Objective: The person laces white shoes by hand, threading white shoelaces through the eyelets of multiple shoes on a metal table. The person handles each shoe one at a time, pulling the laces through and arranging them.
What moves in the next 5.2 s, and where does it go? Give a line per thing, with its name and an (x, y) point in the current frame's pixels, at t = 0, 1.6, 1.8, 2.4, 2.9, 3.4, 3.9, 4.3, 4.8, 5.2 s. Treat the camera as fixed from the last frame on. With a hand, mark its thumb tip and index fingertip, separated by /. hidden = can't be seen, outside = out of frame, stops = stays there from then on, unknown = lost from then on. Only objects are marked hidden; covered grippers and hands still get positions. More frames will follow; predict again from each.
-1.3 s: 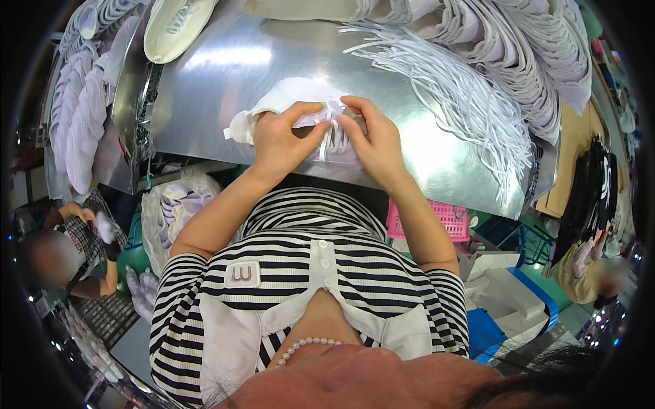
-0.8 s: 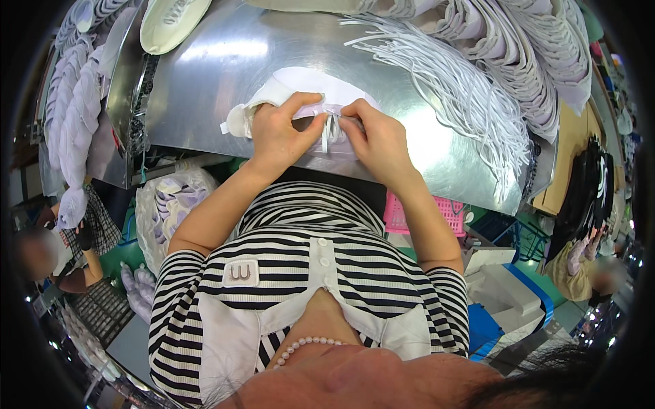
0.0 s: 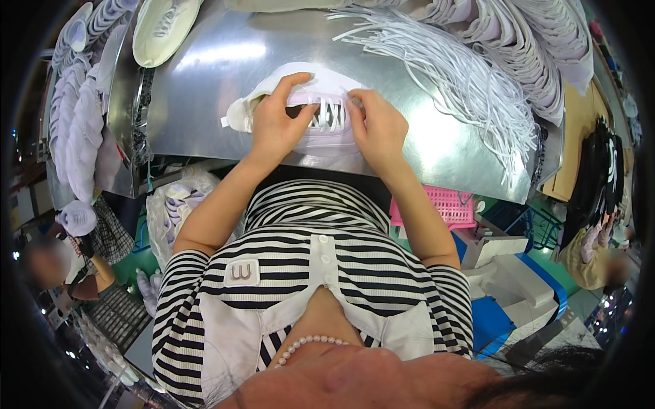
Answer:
white and lilac shoe upper: (305, 102) (295, 111) (294, 107) (290, 106) (293, 106) (300, 111) (299, 141) (272, 145) (159, 27) (163, 32)
white shoelace: (330, 115) (311, 112) (315, 107) (309, 103) (315, 105) (324, 113) (323, 146) (292, 142) (157, 38) (163, 29)
small metal lacing hook: (357, 103) (364, 141) (337, 131) (336, 112) (328, 137) (328, 137) (355, 88) (304, 105) (321, 53) (337, 11)
left hand: (312, 106)/(309, 78) (294, 137)/(296, 97) (298, 134)/(293, 117) (306, 133)/(300, 116) (305, 130)/(301, 115) (308, 140)/(311, 124) (288, 166)/(280, 150) (256, 178)/(260, 161) (192, 20)/(194, 7) (241, 6)/outside
right hand: (351, 104)/(354, 96) (345, 144)/(341, 141) (314, 133)/(316, 133) (311, 113)/(314, 115) (325, 142)/(329, 139) (337, 138)/(341, 135) (349, 94)/(356, 81) (308, 101)/(309, 88) (370, 38)/(367, 31) (340, 21)/(342, 16)

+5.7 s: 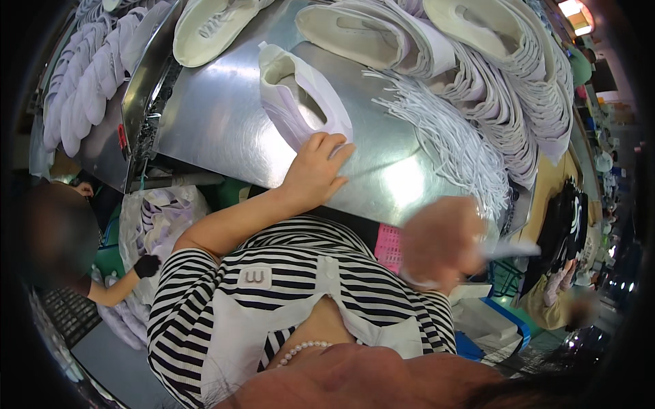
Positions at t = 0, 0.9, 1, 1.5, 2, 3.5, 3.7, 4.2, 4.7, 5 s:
white and lilac shoe upper: (303, 102) (302, 131) (308, 132) (309, 134) (307, 136) (304, 111) (326, 91) (339, 133) stops
white shoelace: (491, 251) (332, 154) (342, 158) (332, 172) (328, 175) (332, 136) (336, 113) (361, 184) (362, 167) (360, 156)
small metal lacing hook: (373, 92) (355, 131) (359, 136) (349, 150) (341, 148) (346, 148) (351, 151) (400, 200) (382, 123) (370, 137)
left hand: (342, 168)/(354, 143) (318, 124)/(336, 133) (316, 125)/(332, 132) (327, 134)/(335, 135) (323, 139)/(331, 135) (308, 147)/(307, 134) (304, 124)/(305, 109) (329, 148)/(333, 137) (349, 148)/(342, 141) (348, 144)/(335, 141)
right hand: (437, 231)/(427, 233) (342, 127)/(340, 128) (343, 132)/(340, 133) (332, 149)/(332, 152) (344, 155)/(343, 149) (330, 143)/(330, 144) (332, 155)/(335, 157) (380, 202)/(379, 209) (368, 124)/(369, 132) (367, 148)/(370, 143)

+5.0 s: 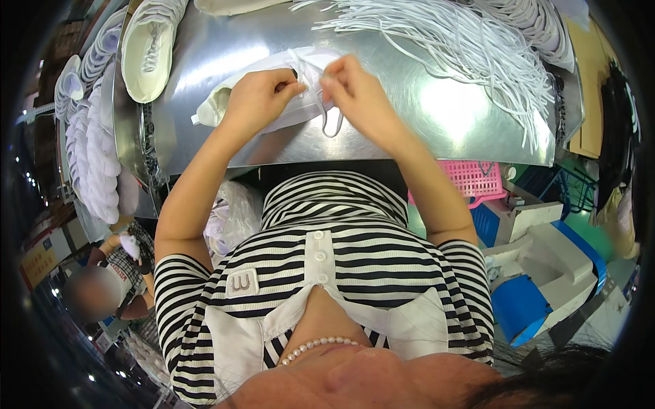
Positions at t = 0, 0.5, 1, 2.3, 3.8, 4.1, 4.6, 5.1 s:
white and lilac shoe upper: (281, 87) (283, 88) (259, 85) (283, 87) (277, 90) (275, 94) (284, 95) (278, 98)
white shoelace: (319, 94) (313, 91) (325, 113) (305, 117) (315, 112) (313, 125) (312, 122) (309, 107)
small metal lacing hook: (319, 69) (317, 99) hidden hidden (329, 84) (317, 93) hidden hidden
left hand: (302, 88)/(292, 91) (301, 99)/(297, 93) (278, 121)/(288, 108) (265, 91)/(266, 90) (293, 85)/(297, 103) (295, 92)/(294, 94) (297, 98)/(293, 96) (288, 98)/(290, 105)
right hand: (320, 83)/(326, 75) (321, 103)/(329, 99) (361, 107)/(361, 106) (336, 83)/(349, 67) (302, 99)/(321, 67) (298, 105)/(318, 73) (315, 100)/(320, 94) (327, 80)/(334, 76)

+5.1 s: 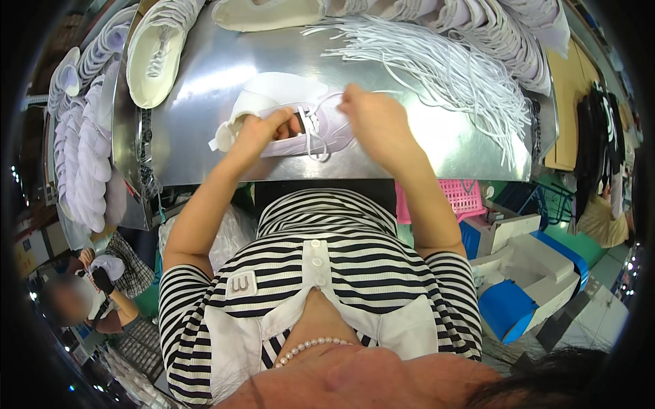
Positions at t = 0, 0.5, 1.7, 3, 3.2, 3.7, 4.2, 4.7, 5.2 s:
white and lilac shoe upper: (287, 118) (290, 119) (294, 119) (291, 131) (293, 129) (282, 133) (283, 128) (292, 118) (300, 130)
white shoelace: (315, 128) (316, 121) (316, 117) (311, 141) (310, 133) (304, 132) (305, 142) (300, 150) (321, 138)
small metal lacing hook: hidden hidden (320, 138) (316, 135) (314, 128) (309, 110) (318, 132) hidden hidden
left hand: (296, 118)/(297, 125) (285, 127)/(290, 127) (299, 138)/(290, 131) (290, 162)/(293, 158) (294, 164)/(296, 158) (294, 139)/(283, 118) (296, 136)/(284, 129) (287, 141)/(289, 124) (298, 130)/(294, 114)
right hand: (335, 105)/(340, 101) (322, 91)/(324, 83) (320, 147)/(325, 133) (308, 146)/(304, 136) (326, 100)/(321, 88) (296, 121)/(296, 117) (314, 136)/(318, 129) (299, 137)/(306, 126) (349, 141)/(349, 127)

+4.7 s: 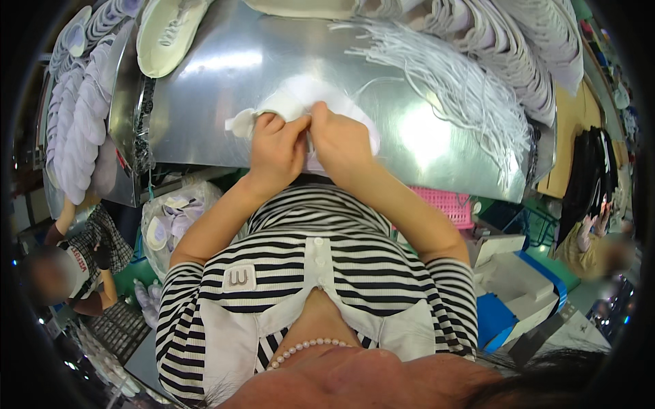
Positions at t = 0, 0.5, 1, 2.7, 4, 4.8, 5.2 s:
white and lilac shoe upper: (307, 110) (315, 124) (310, 129) (318, 95) (322, 102) (307, 108) (308, 114)
white shoelace: (310, 143) (335, 134) (335, 139) (342, 100) (342, 108) (321, 121) (334, 130)
small metal lacing hook: hidden hidden hidden (369, 95) (350, 134) (348, 115) (346, 105)
left hand: (299, 133)/(304, 116) (311, 123)/(309, 106) (319, 163)/(318, 142) (328, 121)/(330, 107) (331, 130)/(328, 122) (311, 138)/(317, 132) (318, 145)/(322, 138)
right hand: (311, 130)/(320, 119) (363, 141)/(365, 127) (367, 131)/(361, 119) (354, 98)/(355, 94) (353, 139)/(362, 130) (335, 124)/(332, 109) (341, 108)/(343, 95)

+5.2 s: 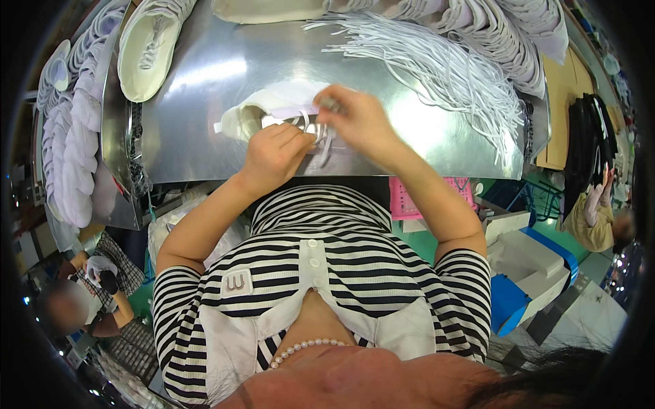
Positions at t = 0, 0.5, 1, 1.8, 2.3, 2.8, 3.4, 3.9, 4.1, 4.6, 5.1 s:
white shoelace: (319, 131) (312, 135) (312, 136) (308, 127) (306, 121) (302, 120) (313, 118) (301, 118) (301, 114) (303, 113) (307, 113)
small metal lacing hook: (329, 103) (336, 111) (324, 109) (326, 108) (328, 108) (331, 117) (320, 142) (322, 135) (322, 127) (314, 144) hidden
left hand: (306, 147)/(309, 140) (298, 131)/(283, 95) (307, 125)/(292, 107) (290, 123)/(291, 109) (293, 112)/(275, 83) (292, 126)/(290, 92) (294, 97)/(289, 79) (280, 143)/(276, 127) (288, 144)/(281, 128) (292, 138)/(284, 124) (297, 147)/(298, 131)
right hand: (323, 108)/(324, 94) (322, 124)/(318, 111) (314, 112)/(315, 101) (297, 123)/(296, 92) (319, 111)/(322, 101) (320, 121)/(314, 105) (313, 152)/(305, 137) (301, 141)/(303, 144) (298, 131)/(298, 131) (311, 150)/(318, 145) (311, 142)/(317, 141)

